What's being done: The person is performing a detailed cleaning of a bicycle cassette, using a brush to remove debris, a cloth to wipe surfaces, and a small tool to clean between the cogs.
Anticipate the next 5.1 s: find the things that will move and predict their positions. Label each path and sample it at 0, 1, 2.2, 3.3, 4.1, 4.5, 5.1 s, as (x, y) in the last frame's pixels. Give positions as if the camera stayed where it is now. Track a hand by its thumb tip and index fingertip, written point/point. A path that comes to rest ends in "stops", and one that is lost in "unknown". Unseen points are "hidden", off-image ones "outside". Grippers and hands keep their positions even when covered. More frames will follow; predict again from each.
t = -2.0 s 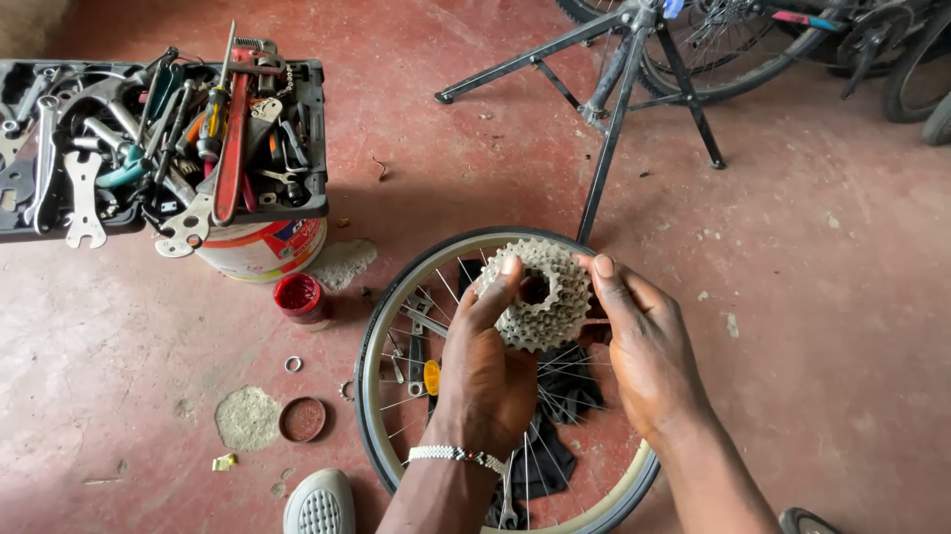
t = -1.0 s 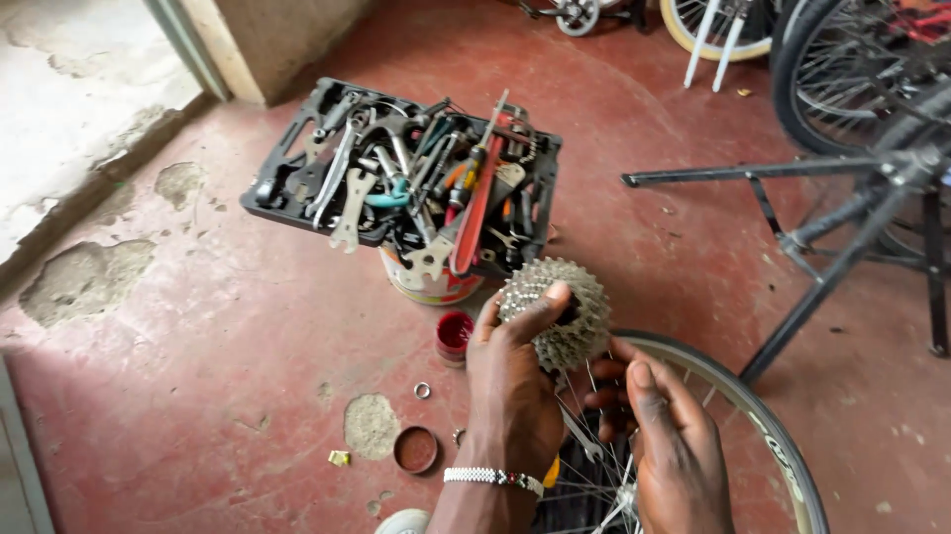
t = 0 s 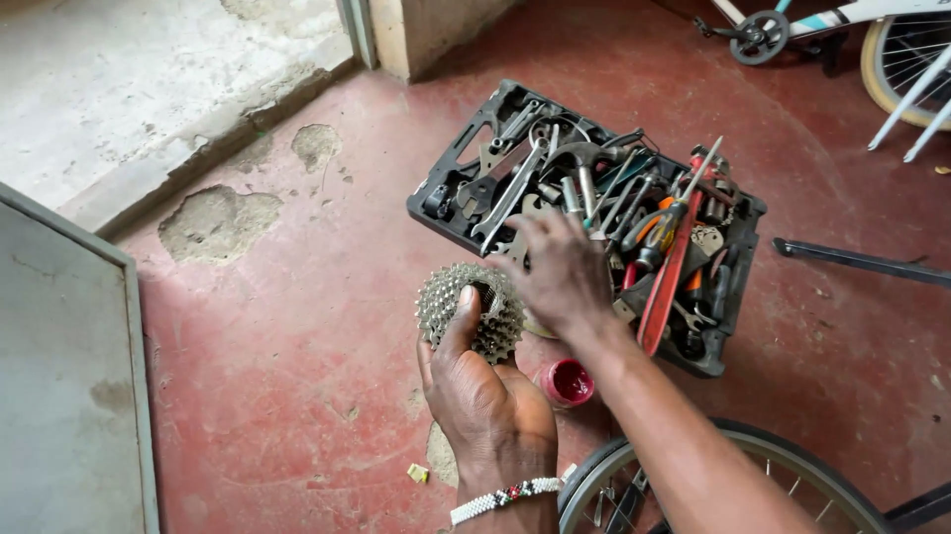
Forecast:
silver bicycle cassette: (470, 311) (811, 475) outside outside outside outside outside
flat silver cone wrench: (522, 231) outside outside outside outside outside outside
left hand: (467, 304)/(446, 282) (794, 463)/(762, 433) outside outside outside outside outside
right hand: (494, 256)/(509, 221) outside outside outside outside outside outside

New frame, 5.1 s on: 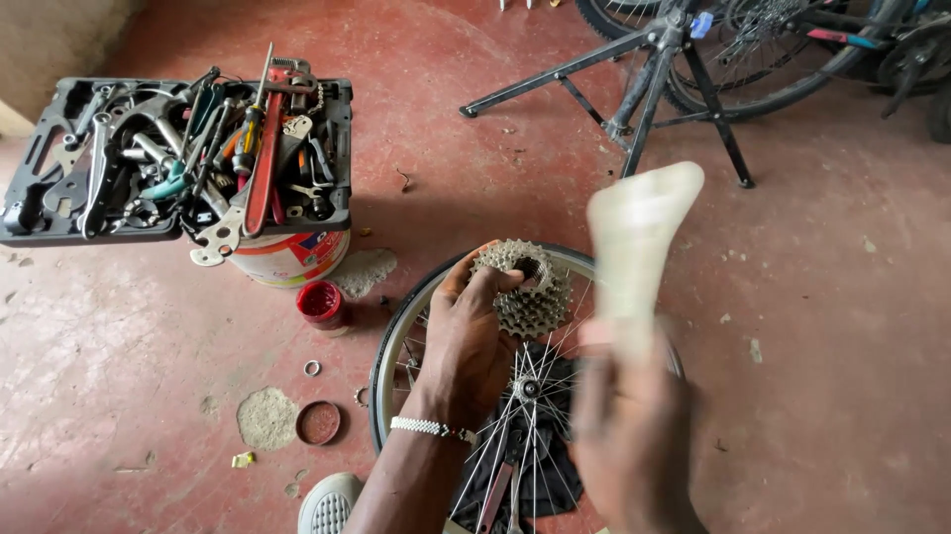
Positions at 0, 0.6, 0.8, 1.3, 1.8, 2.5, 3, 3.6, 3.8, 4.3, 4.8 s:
silver bicycle cassette: (523, 288) (522, 288) (521, 285) (510, 290) (508, 291) (491, 292) (488, 285) (481, 273) (473, 268) (464, 271) (481, 284)
flat silver cone wrench: (632, 274) (675, 255) (731, 267) (578, 273) (690, 287) (528, 295) (623, 254) (590, 284) (527, 287) (505, 304) (523, 297)
left hand: (507, 277)/(511, 246) (512, 279)/(515, 247) (512, 276)/(511, 241) (498, 281)/(496, 250) (489, 278)/(491, 249) (484, 285)/(477, 250) (475, 279)/(469, 243) (451, 251)/(490, 253) (456, 263)/(495, 260) (403, 235)/(478, 233) (441, 254)/(474, 241)
right hand: (600, 353)/(592, 332) (647, 311)/(621, 328) (662, 327)/(659, 327) (579, 337)/(573, 304) (612, 342)/(607, 331) (533, 356)/(548, 382) (572, 323)/(557, 324) (586, 329)/(556, 314) (544, 335)/(514, 311) (521, 357)/(503, 339) (530, 361)/(529, 383)

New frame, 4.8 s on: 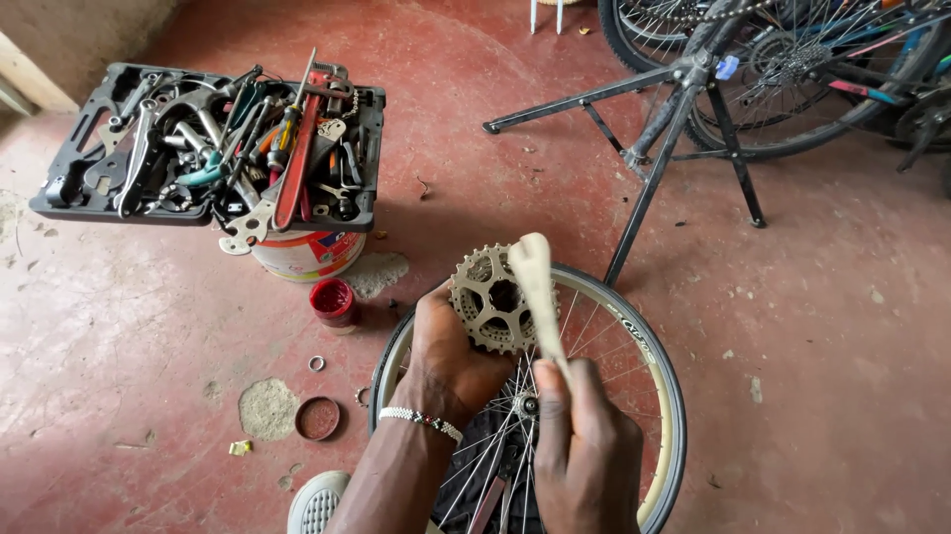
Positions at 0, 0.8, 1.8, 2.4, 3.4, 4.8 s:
silver bicycle cassette: (502, 297) (493, 288) (529, 269) (544, 276) (488, 310) (558, 404)
flat silver cone wrench: (544, 311) (500, 328) (622, 291) (630, 293) (575, 353) (420, 501)
left hand: (466, 265)/(498, 255) (457, 266)/(490, 257) (475, 236)/(545, 272) (509, 270)/(506, 259) (488, 296)/(482, 287) (556, 386)/(544, 388)
right hand: (547, 374)/(544, 394) (514, 383)/(515, 399) (630, 323)/(591, 331) (634, 319)/(597, 325) (570, 382)/(554, 404) (591, 414)/(589, 413)

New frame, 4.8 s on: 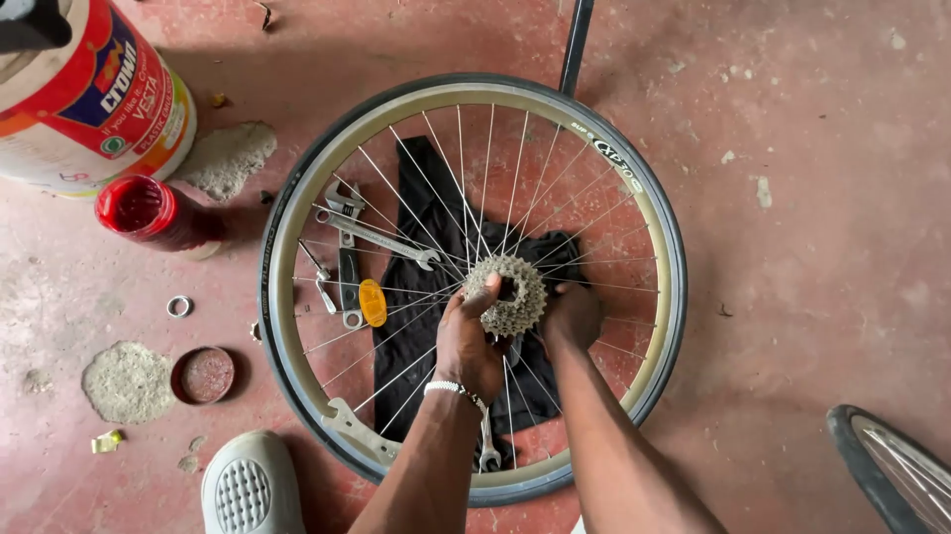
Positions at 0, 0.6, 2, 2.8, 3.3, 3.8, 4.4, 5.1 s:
silver bicycle cassette: (505, 294) (562, 281) (532, 213) (758, 195) (808, 172) (651, 134) (476, 188) (640, 60)
black wiping cloth: (553, 264) (777, 329) (675, 215) (645, 419) (617, 338) (600, 271) (541, 282) (673, 278)
left hand: (496, 270)/(483, 274) (475, 242)/(542, 234) (386, 45)/(462, 185) (795, 349)/(651, 336) (500, 333)/(406, 356) (653, 130)/(503, 64) (331, 141)/(377, 133) (463, 33)/(469, 63)
right hand: (558, 287)/(555, 287) outside outside/(940, 51) outside/(872, 53) outside/(946, 109) (803, 123)/(650, 188) unknown

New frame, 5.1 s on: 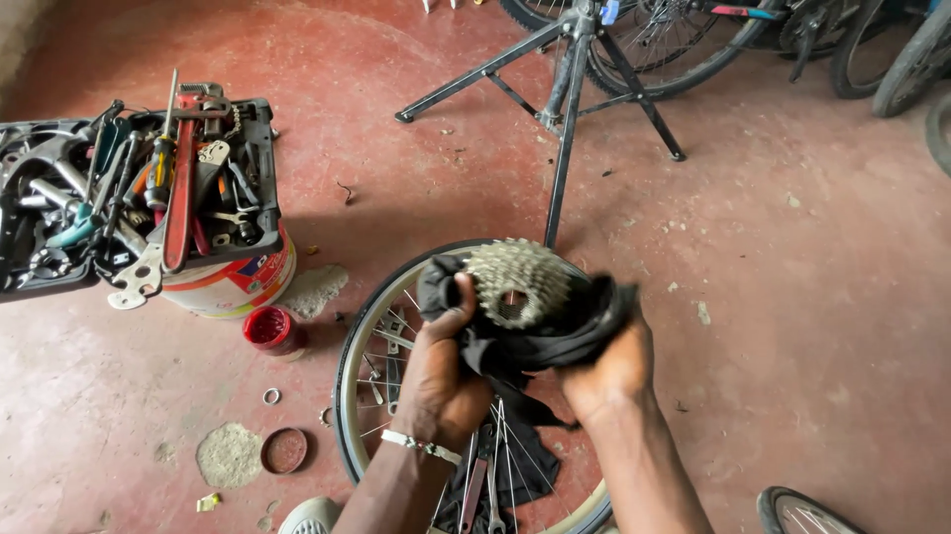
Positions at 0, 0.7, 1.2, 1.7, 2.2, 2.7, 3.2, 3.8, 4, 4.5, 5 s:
silver bicycle cassette: (516, 283) (539, 308) (525, 299) (499, 270) (510, 268) (508, 277) (507, 270) (495, 269) (500, 275) (498, 275) (492, 273)
black wiping cloth: (528, 338) (530, 327) (535, 338) (537, 314) (509, 326) (510, 327) (505, 326) (497, 323) stops
left hand: (473, 276)/(475, 277) (505, 280)/(526, 282) (466, 280)/(490, 299) (439, 267)/(442, 255) (482, 274)/(490, 269) (492, 282)/(488, 273) (488, 280)/(479, 261) (471, 281)/(467, 259) (480, 282)/(479, 268) (481, 277)/(480, 269) (470, 275)/(466, 262)
right hand: (556, 260)/(555, 276) (582, 259)/(568, 294) (613, 252)/(577, 295) (624, 240)/(555, 218) (532, 257)/(554, 232) (535, 260)/(552, 260) (527, 259)/(544, 256) (511, 276)/(518, 276) (524, 270)/(534, 278) (516, 278)/(540, 290) (490, 276)/(512, 285)

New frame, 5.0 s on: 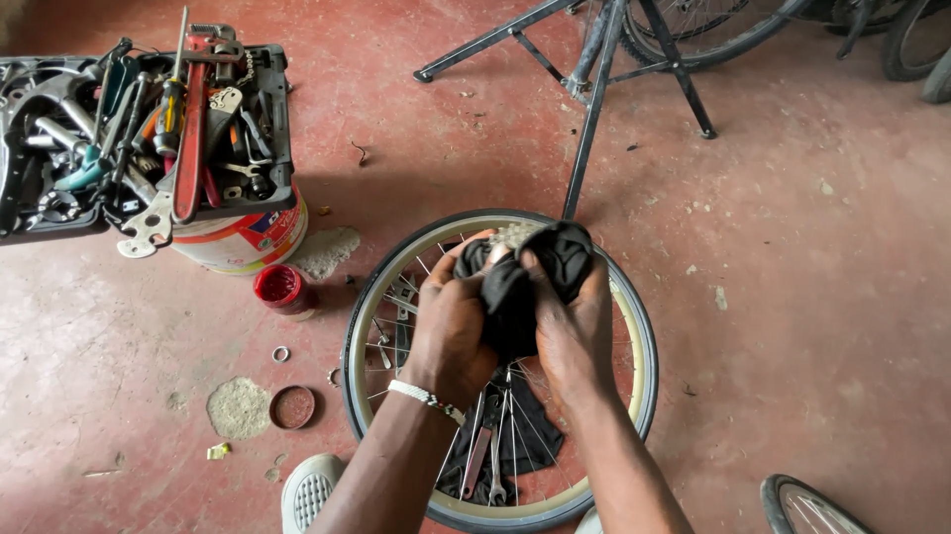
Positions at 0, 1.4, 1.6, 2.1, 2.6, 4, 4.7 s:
silver bicycle cassette: (516, 243) (557, 270) (535, 257) (544, 259) (560, 249) (551, 248) (583, 281)
black wiping cloth: (520, 292) (538, 323) (536, 315) (541, 310) (525, 298) (530, 297) (541, 325)
left hand: (493, 245)/(488, 232) (516, 265)/(516, 245) (496, 251)/(499, 231) (495, 249)/(507, 236) (466, 243)/(474, 235) (564, 269)/(553, 267) (533, 265)/(538, 269)
right hand: (514, 246)/(536, 257) (626, 239)/(600, 255) (639, 230)/(589, 241) (588, 228)/(586, 237) (618, 228)/(625, 214) (603, 223)/(553, 237) (669, 222)/(648, 235)

